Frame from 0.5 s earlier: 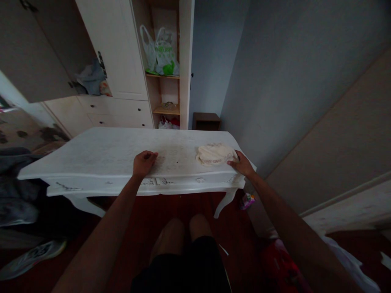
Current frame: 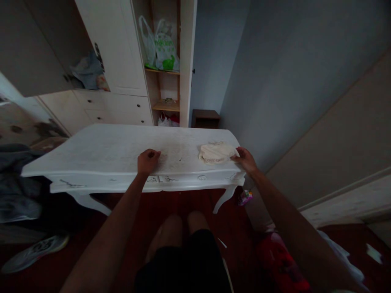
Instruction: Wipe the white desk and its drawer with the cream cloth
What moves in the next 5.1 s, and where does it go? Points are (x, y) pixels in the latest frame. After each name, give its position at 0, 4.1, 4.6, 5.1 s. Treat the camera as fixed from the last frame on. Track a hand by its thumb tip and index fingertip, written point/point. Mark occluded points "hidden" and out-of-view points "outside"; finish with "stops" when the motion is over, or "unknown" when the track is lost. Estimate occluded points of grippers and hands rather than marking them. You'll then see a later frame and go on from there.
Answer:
right hand: (232, 157)/(236, 149) (192, 219)/(196, 221) unknown

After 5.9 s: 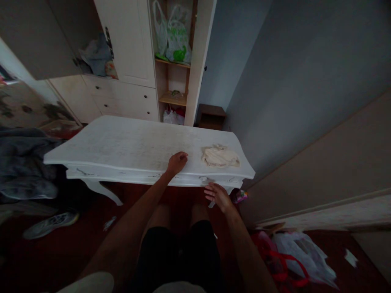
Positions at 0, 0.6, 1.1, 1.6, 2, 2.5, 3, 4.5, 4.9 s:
white desk drawer: (204, 179) (203, 180) (203, 184) (203, 190) (204, 200) (204, 204) (203, 208) stops
left hand: (185, 158)/(188, 156) (180, 152)/(182, 152) (180, 152)/(182, 152) (180, 152)/(181, 152) (180, 153)/(181, 152) (180, 153)/(181, 152) (180, 153)/(182, 153) (235, 163)/(231, 142) (228, 166)/(229, 153)
right hand: (211, 184)/(209, 185) (204, 178)/(201, 181) (204, 184)/(201, 186) (205, 204)/(201, 209) (206, 220)/(200, 227) (209, 230)/(204, 239) (209, 236)/(203, 244) (204, 235)/(201, 230) (205, 233)/(202, 229)

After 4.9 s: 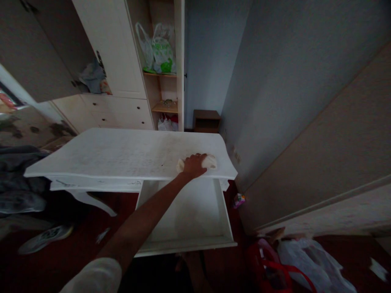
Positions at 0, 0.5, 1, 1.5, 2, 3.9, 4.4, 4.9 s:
cream cloth: (200, 163) (166, 198) (164, 207) (161, 204) (166, 196) (174, 199) (170, 192) hidden
left hand: (206, 168)/(207, 155) (172, 203)/(172, 190) (168, 204)/(160, 189) (164, 212)/(165, 196) (163, 187)/(158, 177) (178, 193)/(176, 181) (160, 185)/(156, 180) unknown
right hand: (182, 244)/(181, 238) (182, 251)/(177, 258) (183, 252)/(177, 258) (184, 253)/(178, 258) (183, 253)/(178, 258) (185, 254)/(180, 265) (185, 255)/(180, 266) (186, 254)/(179, 269)

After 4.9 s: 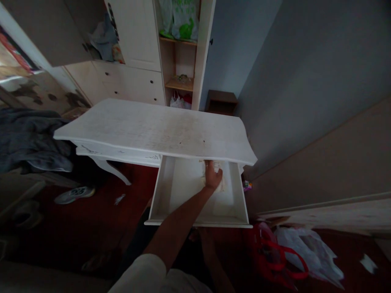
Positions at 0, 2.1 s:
right hand: (200, 223)/(192, 233) (196, 226)/(187, 239)

